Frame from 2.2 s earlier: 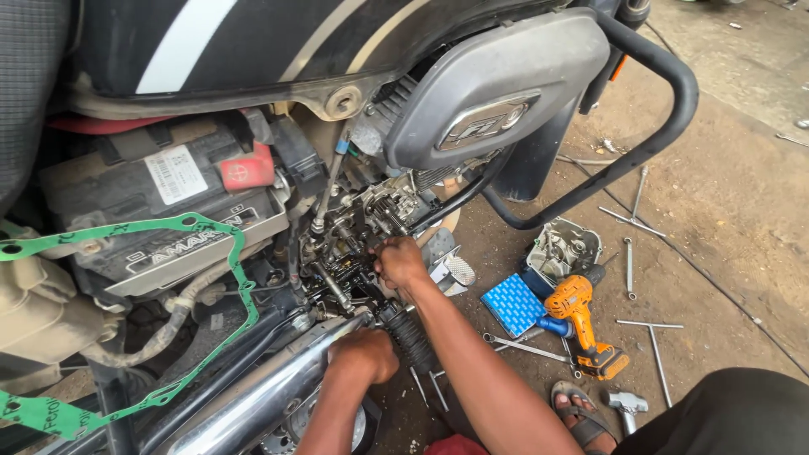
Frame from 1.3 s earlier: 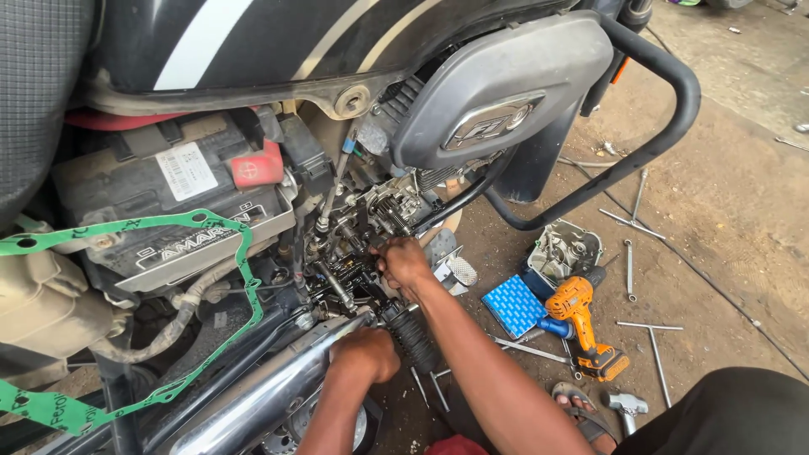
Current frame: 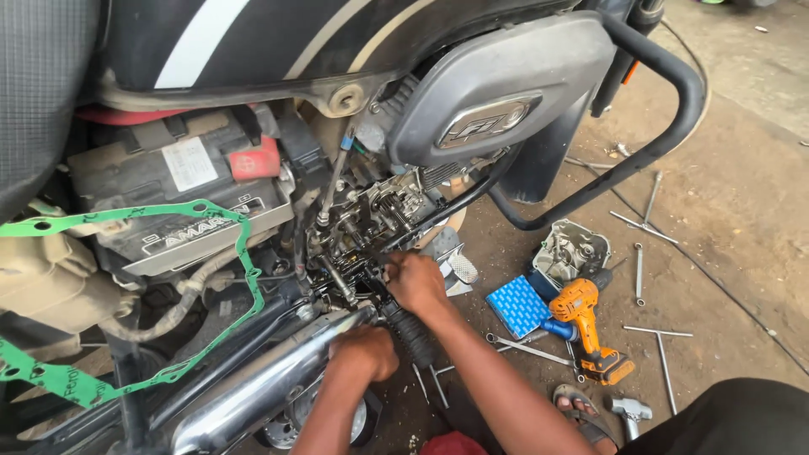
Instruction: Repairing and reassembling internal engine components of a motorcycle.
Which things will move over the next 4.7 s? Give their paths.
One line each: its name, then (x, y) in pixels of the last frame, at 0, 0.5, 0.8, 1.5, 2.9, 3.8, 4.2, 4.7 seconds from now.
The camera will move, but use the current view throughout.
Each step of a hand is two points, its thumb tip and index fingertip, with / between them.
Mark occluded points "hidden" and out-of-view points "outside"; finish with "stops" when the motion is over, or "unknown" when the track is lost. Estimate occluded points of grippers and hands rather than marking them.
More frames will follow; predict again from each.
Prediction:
thin blue scraper blade: (386, 270) (391, 244) (387, 245) (389, 242) (363, 274) (359, 279) stops
left hand: (383, 357)/(376, 351) (390, 374)/(378, 367) (395, 393)/(378, 387) (403, 411)/(383, 397) (392, 428)/(371, 411) (384, 423)/(366, 409) (385, 428)/(370, 415) (422, 406)/(400, 396)
right hand: (393, 267)/(389, 261) (386, 268)/(382, 266) (394, 269)/(387, 263) (391, 269)/(381, 264) (358, 281)/(353, 273) (351, 283)/(345, 274) stops

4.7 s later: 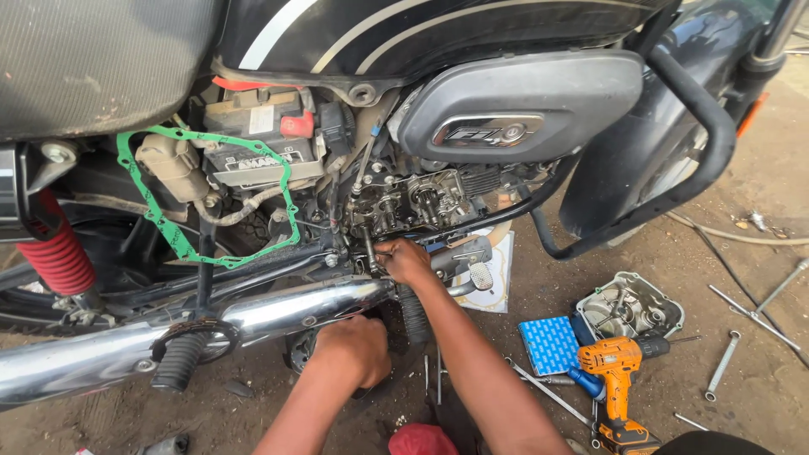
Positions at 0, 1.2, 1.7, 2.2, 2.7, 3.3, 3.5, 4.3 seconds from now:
thin blue scraper blade: (383, 255) (388, 240) (383, 238) (384, 241) (394, 234) hidden hidden hidden
left hand: (374, 355)/(365, 344) (367, 362)/(367, 357) (341, 364)/(350, 349) (331, 369)/(343, 350) (346, 311)/(351, 306) (353, 250)/(390, 278) (351, 257)/(402, 268) (377, 263)/(419, 265)
right hand: (382, 258)/(377, 247) (388, 251)/(383, 239) (380, 246)/(381, 239) (374, 248)/(375, 240) (387, 237)/(395, 236) (378, 234)/(385, 239) stops

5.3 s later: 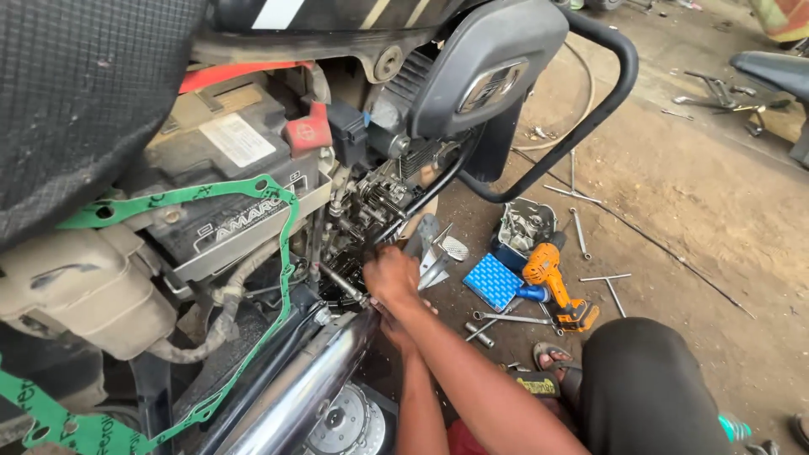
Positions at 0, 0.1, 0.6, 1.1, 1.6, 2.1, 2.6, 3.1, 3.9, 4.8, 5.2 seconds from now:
left hand: (383, 304)/(406, 290) (381, 301)/(404, 290) (403, 295)/(417, 296) (403, 297)/(418, 297) (409, 294)/(420, 296) (372, 302)/(397, 300) (378, 305)/(405, 298) (382, 304)/(407, 300) (397, 299)/(408, 300) (370, 299)/(402, 310) (371, 303)/(406, 304)

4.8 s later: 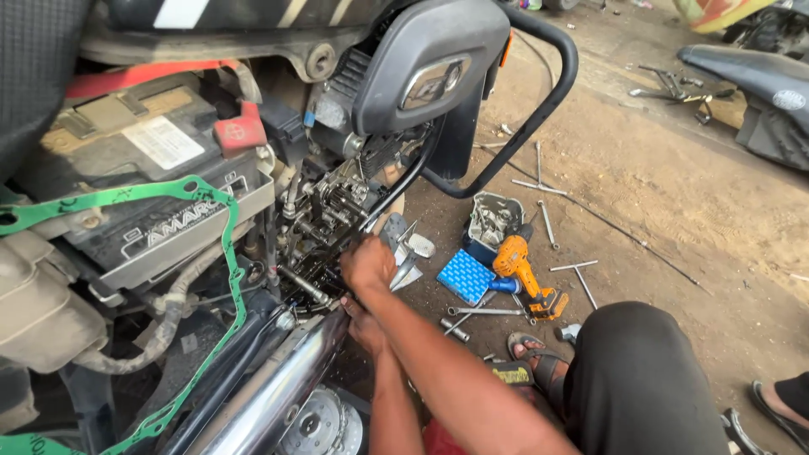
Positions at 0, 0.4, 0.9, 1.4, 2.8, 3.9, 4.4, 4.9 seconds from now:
left hand: (343, 293)/(376, 302) (343, 296)/(379, 295) (358, 296)/(378, 292) (370, 294)/(380, 293) (345, 297)/(374, 290) (366, 286)/(366, 287) (358, 289)/(357, 293) (345, 296)/(363, 306)
right hand: (349, 252)/(358, 251) (341, 255)/(346, 247) (325, 252)/(338, 253) (324, 259)/(335, 259) (320, 248)/(333, 260) (336, 239)/(344, 250) (331, 235)/(338, 262) (334, 253)/(341, 251)

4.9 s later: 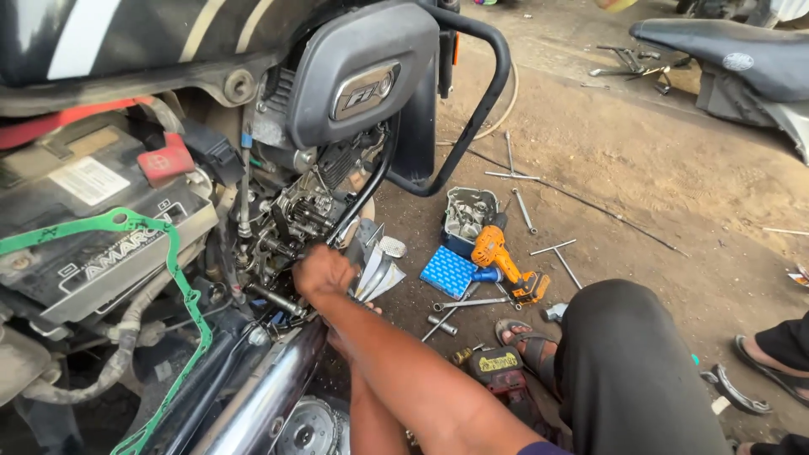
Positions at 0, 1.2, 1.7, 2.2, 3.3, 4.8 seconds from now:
left hand: (321, 307)/(341, 315) (321, 316)/(355, 318) (320, 318)/(350, 314) (324, 311)/(354, 307) (353, 306)/(355, 305) (332, 319)/(356, 320)
right hand: (304, 266)/(311, 264) (316, 267)/(326, 273) (345, 260)/(355, 261) (328, 269)/(333, 271) (309, 264)/(326, 276) (317, 273)/(323, 277)

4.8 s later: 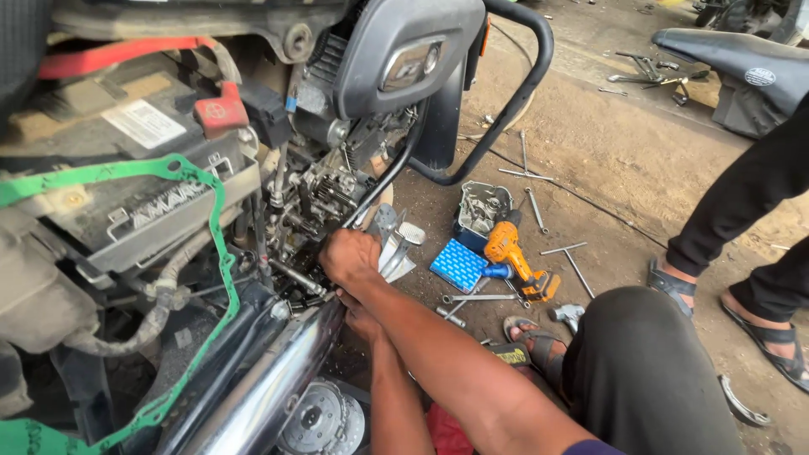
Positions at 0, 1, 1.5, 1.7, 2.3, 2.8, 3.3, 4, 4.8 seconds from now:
thin blue scraper blade: hidden (352, 233) (338, 248) (335, 248) (339, 245) (340, 256) hidden hidden hidden
left hand: (335, 298)/(359, 301) (336, 300)/(366, 308) (335, 299)/(358, 299) (335, 298)/(363, 295) (337, 299)/(359, 299) (329, 303)/(355, 307) (335, 295)/(363, 299) (365, 292)/(370, 289) (358, 285)/(376, 294)
right hand: (327, 250)/(332, 255) (348, 236)/(352, 239) (336, 246)/(341, 254) (337, 243)/(340, 247) (339, 241)/(347, 251) (347, 252)/(350, 259) (329, 247)/(337, 259) (324, 248)/(326, 254) (325, 247)/(331, 252)

